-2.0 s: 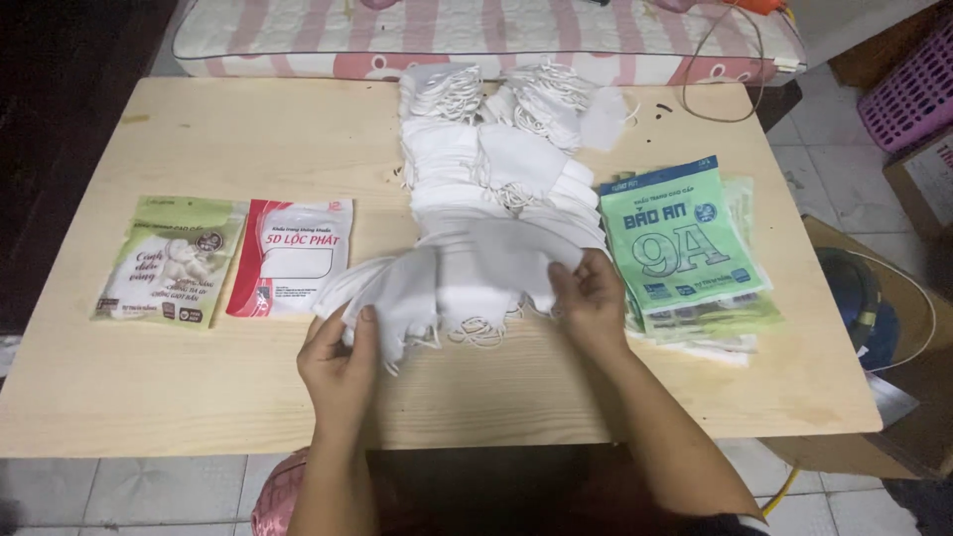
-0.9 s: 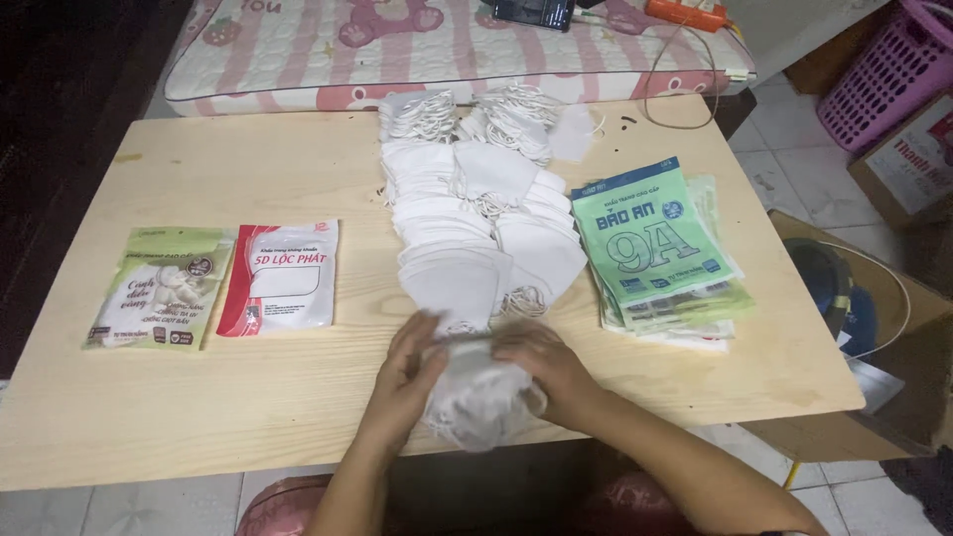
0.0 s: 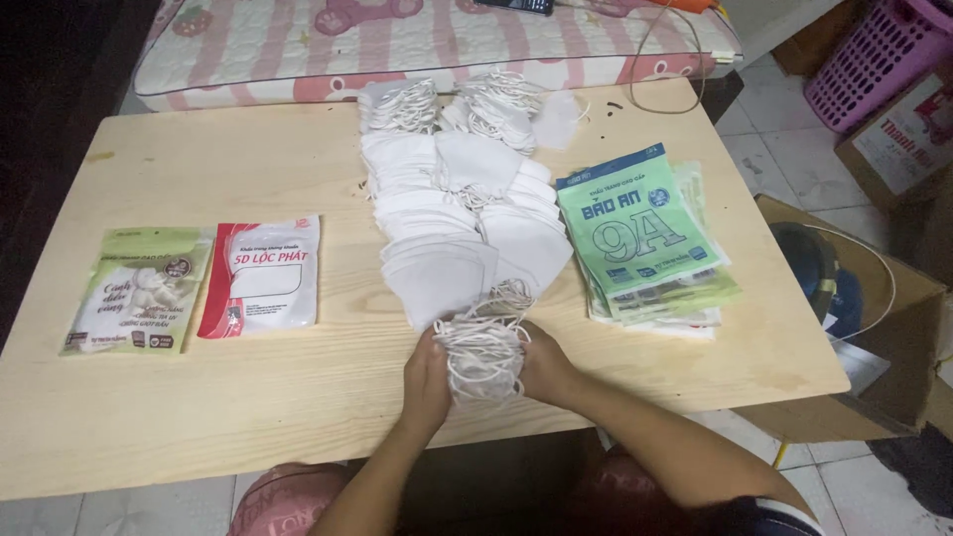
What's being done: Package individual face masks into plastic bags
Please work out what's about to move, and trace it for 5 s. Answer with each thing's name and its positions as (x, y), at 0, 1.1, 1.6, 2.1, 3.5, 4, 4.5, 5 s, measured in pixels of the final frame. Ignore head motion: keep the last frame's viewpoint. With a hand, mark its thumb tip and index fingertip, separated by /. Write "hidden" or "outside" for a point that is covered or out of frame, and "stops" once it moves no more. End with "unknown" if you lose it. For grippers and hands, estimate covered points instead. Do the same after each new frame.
stack of white face masks: (482, 357) (476, 364) (472, 370) (461, 346) (439, 390) (440, 391) (446, 388) (448, 388)
left hand: (439, 338)/(456, 313) (458, 384)/(430, 327) (462, 360)/(465, 332) (413, 328)/(428, 304) (407, 321)/(432, 330) (408, 323)/(436, 328) (408, 330)/(437, 337) (409, 318)/(432, 332)
right hand: (503, 368)/(500, 345) (504, 365)/(475, 338) (488, 354)/(485, 301) (461, 354)/(474, 327) (467, 400)/(458, 369) (467, 402)/(456, 369) (466, 397)/(452, 367) (472, 388)/(456, 365)

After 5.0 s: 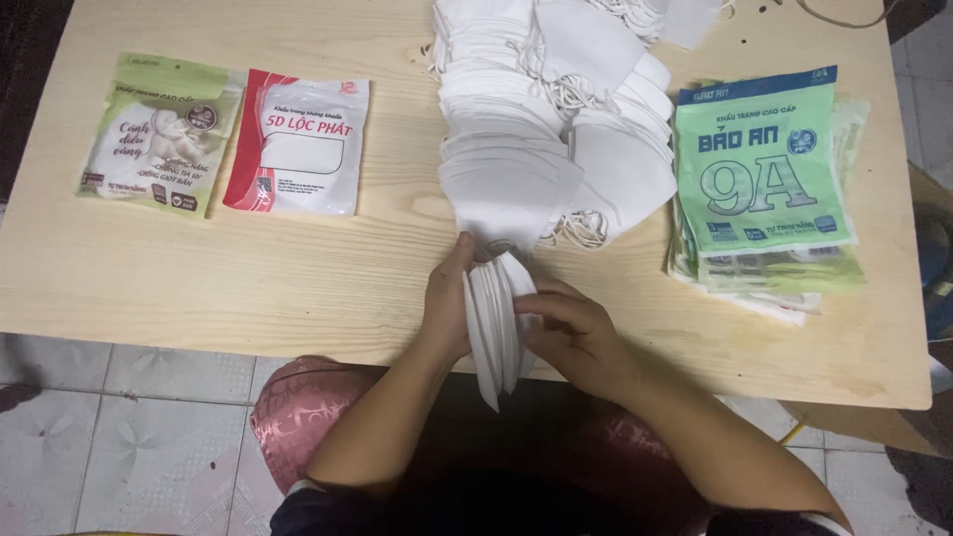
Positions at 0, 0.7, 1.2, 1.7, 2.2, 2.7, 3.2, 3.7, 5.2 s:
stack of white face masks: (496, 322) (496, 322) (500, 322) (499, 322) (501, 322) (503, 321) (504, 322) (507, 325) (513, 311)
right hand: (527, 331)/(513, 303) (528, 323)/(505, 297) (529, 325)/(517, 282) (517, 344)/(502, 305) (512, 340)/(504, 302) (526, 340)/(518, 282) (520, 334)/(507, 288) (520, 333)/(514, 298) (526, 304)/(532, 245)

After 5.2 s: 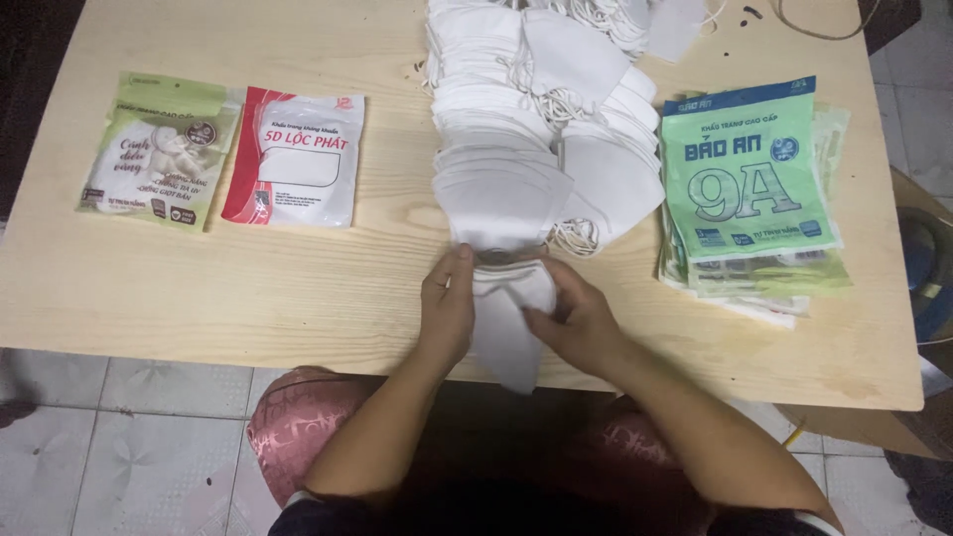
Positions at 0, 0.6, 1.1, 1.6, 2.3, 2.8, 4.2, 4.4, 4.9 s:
stack of white face masks: (508, 317) (525, 276) (521, 279) (450, 239) (283, 222) (225, 219) (524, 290) (518, 287) (456, 290)
green Bao An 9A plastic bag: (746, 170) (746, 170) (746, 170) (746, 170) (745, 187) (673, 32) (349, 295) stops
left hand: (468, 237)/(483, 243) (528, 306)/(512, 268) (540, 300)/(526, 279) (468, 246)/(426, 242) (321, 238)/(312, 221) (263, 246)/(217, 209) (420, 289)/(398, 261) (431, 305)/(402, 264) (408, 299)/(402, 271)
right hand: (520, 310)/(525, 252) (568, 290)/(580, 253) (543, 294)/(547, 253) (654, 250)/(668, 211) (709, 127)/(703, 107) outside (522, 311)/(523, 259) (512, 302)/(514, 264) (452, 304)/(460, 259)

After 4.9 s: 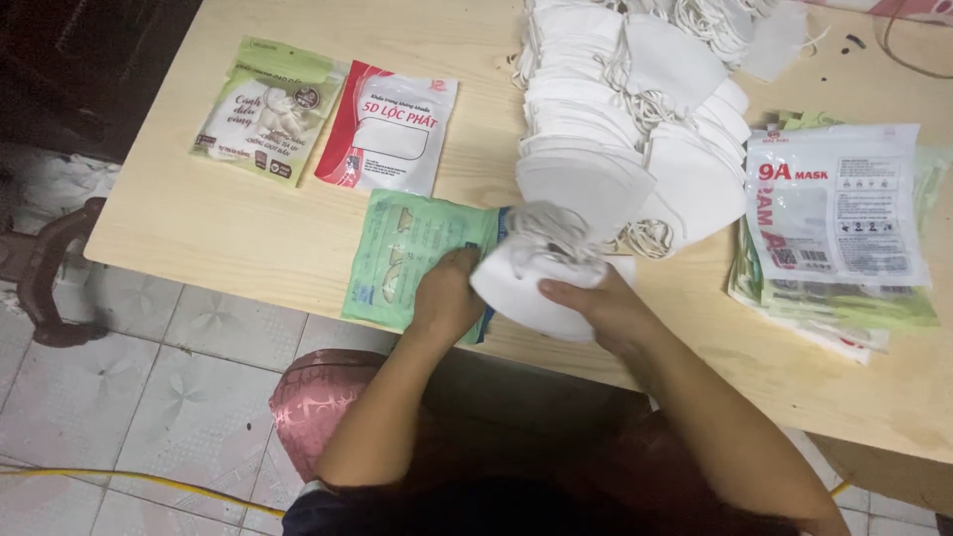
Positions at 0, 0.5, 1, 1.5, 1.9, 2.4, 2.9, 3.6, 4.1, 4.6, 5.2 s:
stack of white face masks: (539, 278) (523, 274) (519, 278) (519, 292) hidden hidden hidden hidden hidden hidden hidden
green Bao An 9A plastic bag: (424, 265) (429, 264) (435, 267) (438, 264) (474, 286) (494, 303) (496, 300) (491, 295) (519, 272) (433, 250) (316, 129)
left hand: (482, 283)/(478, 257) (469, 269)/(466, 250) (484, 279)/(480, 263) (484, 277)/(484, 258) (534, 316)/(535, 288) (541, 325)/(537, 300) (519, 374)/(537, 324) (509, 370)/(536, 329) (490, 339)/(505, 298) (323, 210)/(347, 203) (364, 291)/(341, 273)
right hand: (537, 290)/(543, 251) (531, 277)/(538, 258) (511, 284)/(516, 275) (533, 310)/(531, 295) (495, 303)/(497, 297) (560, 313)/(546, 308) (561, 303)/(551, 296) (558, 353)/(553, 338) (594, 319)/(611, 254) (516, 310)/(501, 301) (317, 157)/(351, 151)

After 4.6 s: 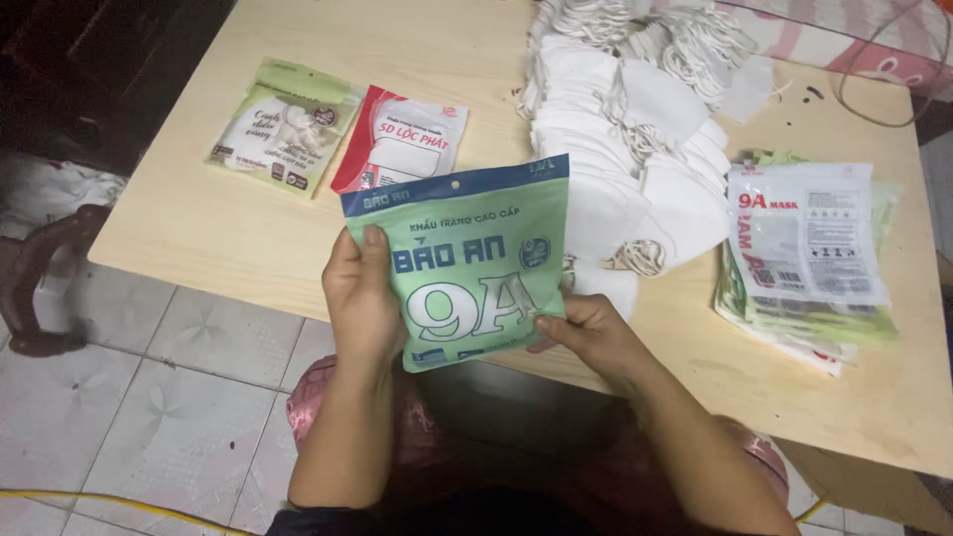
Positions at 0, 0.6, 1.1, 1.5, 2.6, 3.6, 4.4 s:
green Bao An 9A plastic bag: (462, 265) (349, 152) (288, 135) stops
small stack of white face masks: (608, 289) (608, 289) (608, 289) (608, 289) (608, 289) (581, 322) (572, 307)
left hand: (370, 222)/(393, 216) (409, 297)/(388, 280) (395, 289)/(372, 264) (426, 284)/(424, 261) (581, 272)/(589, 250) (575, 280)/(592, 278) (561, 265)/(581, 253)
right hand: (535, 324)/(520, 315) (351, 176)/(377, 173) (282, 147)/(299, 137) (389, 223)/(385, 189) (630, 318)/(641, 268) (580, 232)/(587, 200) (669, 286)/(671, 276)

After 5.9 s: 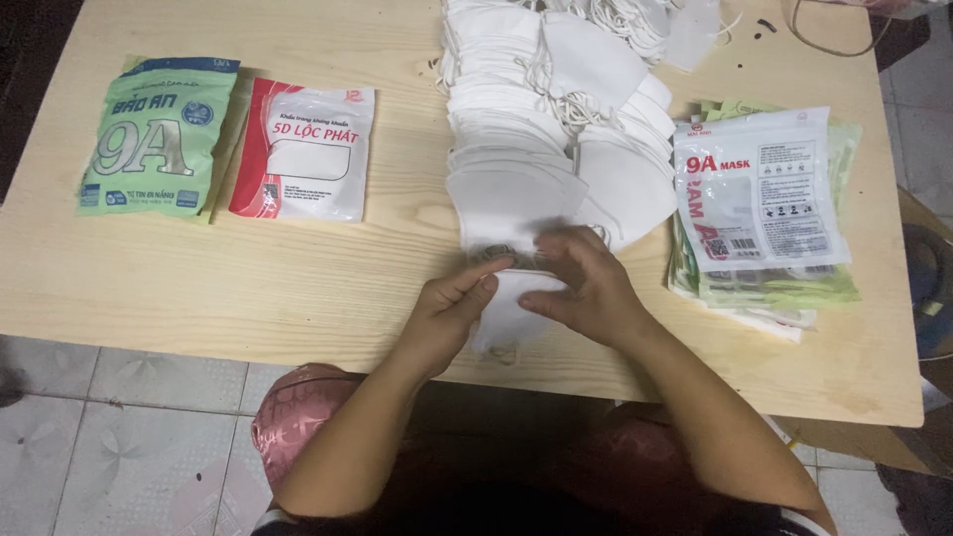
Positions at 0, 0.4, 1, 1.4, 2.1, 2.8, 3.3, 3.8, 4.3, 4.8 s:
small stack of white face masks: (517, 308) (513, 300) (510, 287) (487, 271) (520, 276) (517, 274) (517, 283) (522, 285) (440, 233) (449, 247)
left hand: (488, 276)/(504, 259) (477, 267)/(494, 249) (466, 258)/(482, 243) (440, 243)/(457, 224) (454, 241)/(485, 227) (447, 240)/(479, 231) (463, 247)/(482, 237) (481, 266)/(483, 224) (387, 232)/(397, 204) (436, 243)/(437, 222)
right hand: (526, 296)/(540, 244) (533, 275)/(524, 269) (556, 197)/(563, 186) (607, 228)/(620, 207) (566, 252)/(567, 248) (589, 247)/(590, 243) (560, 264)/(563, 260) (542, 269)/(544, 262) (526, 203)/(540, 168) (620, 195)/(627, 189)

